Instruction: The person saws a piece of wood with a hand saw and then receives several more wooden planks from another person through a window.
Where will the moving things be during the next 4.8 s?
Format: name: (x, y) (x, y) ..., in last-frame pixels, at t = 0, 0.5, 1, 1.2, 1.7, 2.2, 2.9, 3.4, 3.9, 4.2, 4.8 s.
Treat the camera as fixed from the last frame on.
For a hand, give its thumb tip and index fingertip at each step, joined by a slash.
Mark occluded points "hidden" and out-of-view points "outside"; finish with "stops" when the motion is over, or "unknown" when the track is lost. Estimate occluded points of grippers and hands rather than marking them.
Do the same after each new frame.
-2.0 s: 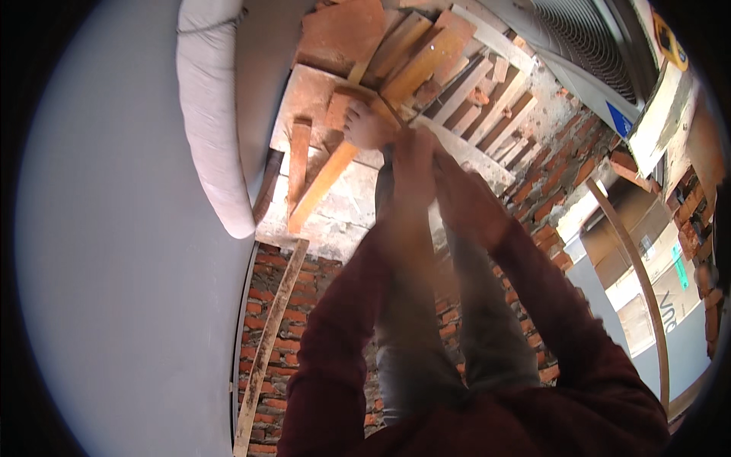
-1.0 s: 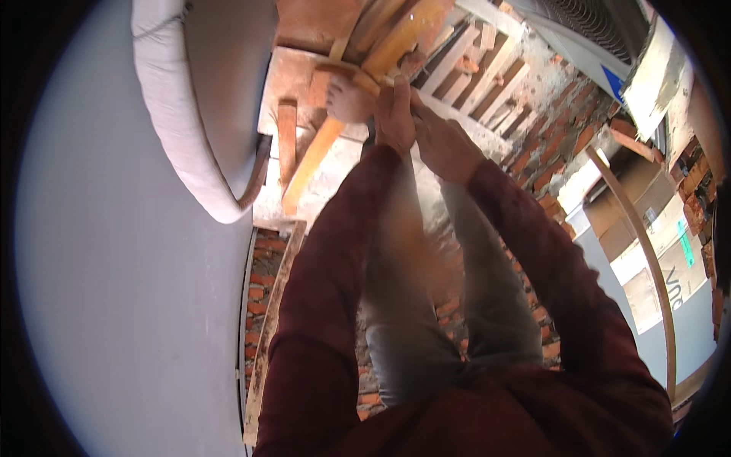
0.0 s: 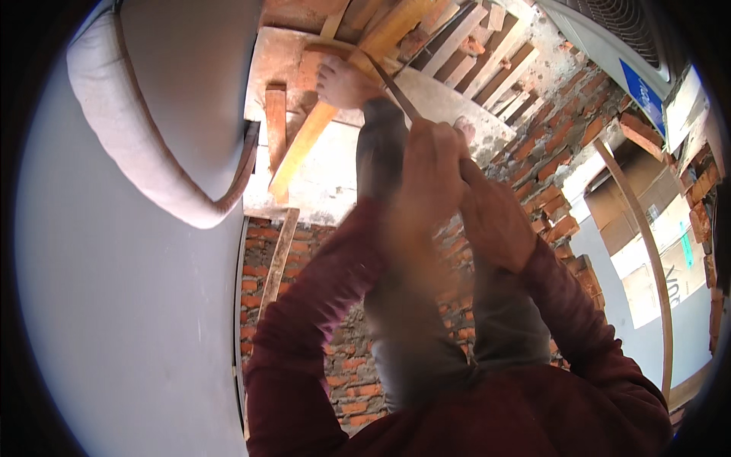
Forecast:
hand saw with yellow and black handle: (415, 117) (411, 113) (405, 96) (428, 132) (388, 66) (421, 130) (411, 123) (388, 86) (431, 126) (391, 77) (406, 111)
left hand: (450, 138)/(455, 162) (433, 109)/(450, 148) (423, 91)/(443, 130) (425, 105)/(449, 153) (414, 73)/(439, 113) (446, 102)/(457, 149) (450, 102)/(453, 138) (448, 97)/(439, 85) (456, 114)/(449, 112) (425, 75)/(427, 79) (339, 161)/(311, 143)
right hand: (466, 183)/(462, 143) (458, 168)/(454, 126) (443, 157)/(437, 130) (464, 178)/(455, 137) (440, 142)/(430, 120) (449, 157)/(445, 141) (462, 167)/(458, 154) (455, 144)/(449, 128) (457, 162)/(447, 146) (432, 124)/(433, 118) (425, 147)/(435, 132)

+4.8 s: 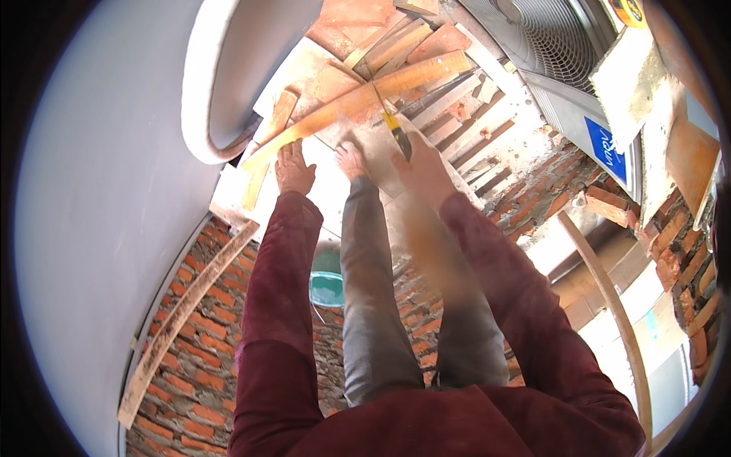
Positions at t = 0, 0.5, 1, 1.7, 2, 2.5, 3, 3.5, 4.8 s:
hand saw with yellow and black handle: (388, 117) (398, 144) (387, 119) (376, 101) (378, 92) (372, 83) (369, 91) (360, 87) (353, 66)
left hand: (315, 165)/(298, 138) (310, 134)/(309, 120) (304, 162)/(321, 143) (371, 151)/(368, 144) (415, 204)/(415, 182) (385, 112)/(376, 97) (402, 113)/(408, 116) (397, 108)/(405, 134) (382, 75)/(381, 84)
right hand: (395, 151)/(408, 144) (403, 194)/(412, 178) (405, 164)/(412, 146) (392, 129)/(399, 126) (395, 109)/(403, 107) (388, 106)/(397, 110) (411, 163)/(421, 160) (395, 159)/(409, 155) (372, 114)/(383, 107)

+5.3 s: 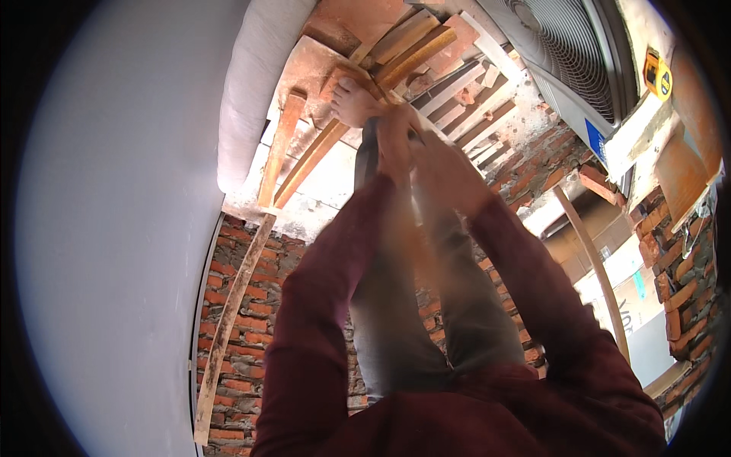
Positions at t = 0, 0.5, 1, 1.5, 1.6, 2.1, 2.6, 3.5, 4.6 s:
hand saw with yellow and black handle: (387, 105) (382, 99) (395, 117) (385, 99) (381, 99) (378, 105) (388, 109) (411, 165) (436, 166)
long orange-brown wooden plank: (353, 106) (353, 106) (353, 106) (353, 106) (353, 106) (353, 106) (353, 106) (371, 118) (362, 108)
left hand: (410, 116)/(415, 128) (419, 122)/(413, 121) (433, 139)/(428, 145) (429, 124)/(425, 127) (420, 120)/(417, 121) (401, 107)/(401, 119) (343, 130)/(330, 113) (329, 150)/(322, 136) (359, 88)/(342, 82)
right hand: (417, 160)/(419, 151) (417, 140)/(423, 143) (431, 164)/(431, 158) (421, 146)/(426, 136) (419, 141)/(421, 136) (405, 146)/(413, 145) (404, 127)/(413, 128) (427, 216)/(434, 196) (458, 210)/(457, 198)

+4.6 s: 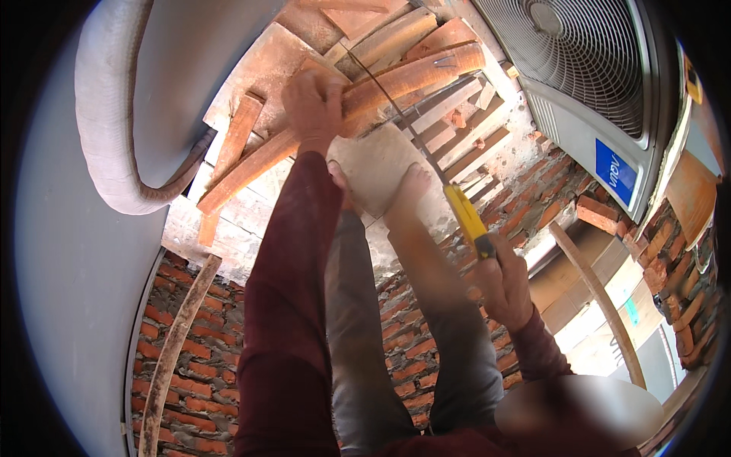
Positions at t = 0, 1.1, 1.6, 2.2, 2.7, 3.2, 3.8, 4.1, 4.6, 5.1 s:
hand saw with yellow and black handle: (449, 190) (441, 161) (440, 162) (441, 186) (447, 164) (410, 140) (402, 132) (415, 133) (419, 135) (423, 136)
left hand: (337, 84)/(315, 77) (350, 79)/(333, 80) (350, 71)/(336, 77) (343, 72)/(328, 77) (340, 66)/(326, 68) (344, 75)/(333, 76) (334, 64)/(329, 71) (340, 65)/(336, 74) (343, 68)/(340, 76) (344, 70)/(340, 77)
right hand: (486, 257)/(477, 239) (483, 209)/(472, 197) (475, 211)/(465, 203) (465, 220)/(460, 213) (470, 205)/(468, 195) (438, 179)/(437, 171) (432, 166)/(434, 154) (447, 177)/(445, 168) (456, 175)/(453, 170) (463, 188)/(461, 178)

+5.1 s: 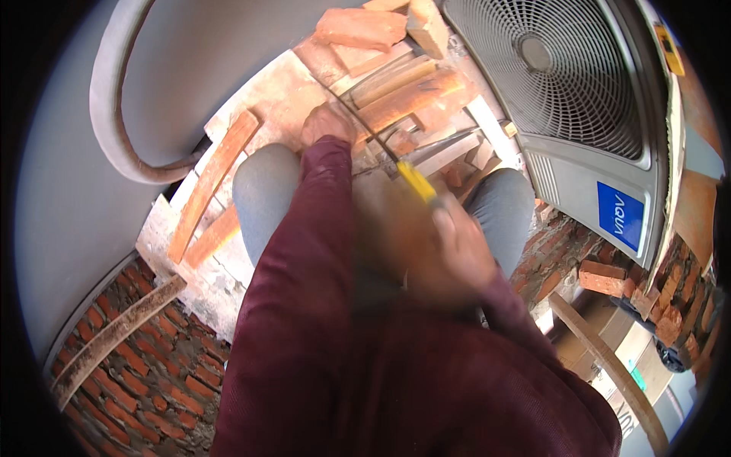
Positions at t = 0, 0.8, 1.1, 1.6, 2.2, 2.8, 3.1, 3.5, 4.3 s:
hand saw with yellow and black handle: (402, 167) (409, 223) (416, 209) (439, 243) (387, 151) (417, 190) (398, 159) (432, 207) (412, 196)
left hand: (337, 110)/(334, 121) (345, 102)/(338, 114) (343, 100)/(335, 113) (339, 103)/(333, 118) (337, 94)/(330, 109) (334, 99)/(324, 119) (341, 99)/(331, 118) (343, 99)/(332, 121) (332, 98)/(324, 121)
right hand: (445, 228)/(444, 219) (432, 282)/(431, 269) (452, 265)/(450, 252) (463, 293)/(459, 278) (413, 194)/(415, 192) (441, 247)/(437, 241) (433, 221)/(433, 218) (467, 253)/(461, 252) (452, 245)/(444, 241)

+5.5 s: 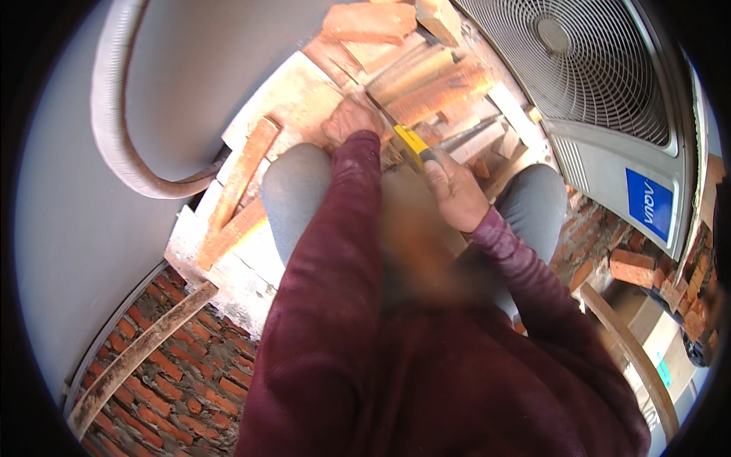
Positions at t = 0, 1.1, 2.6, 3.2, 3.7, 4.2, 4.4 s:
hand saw with yellow and black handle: (400, 130) (407, 156) (398, 136) (387, 124) (472, 217) (479, 236) (400, 131)
long orange-brown wooden plank: (342, 142) (335, 144) (334, 145) (329, 142) (328, 154) (326, 150) (342, 143)
left hand: (353, 92)/(351, 111) (351, 91)/(347, 109) (352, 87)/(345, 105) (342, 83)/(337, 102) (339, 97)/(338, 113) (338, 93)/(334, 111) (358, 86)/(347, 105)
right hand: (434, 176)/(431, 177) (447, 202)/(445, 201) (428, 177)/(425, 177) (418, 155)/(419, 157) (506, 254)/(496, 261) (510, 271)/(498, 267) (428, 167)/(427, 170)

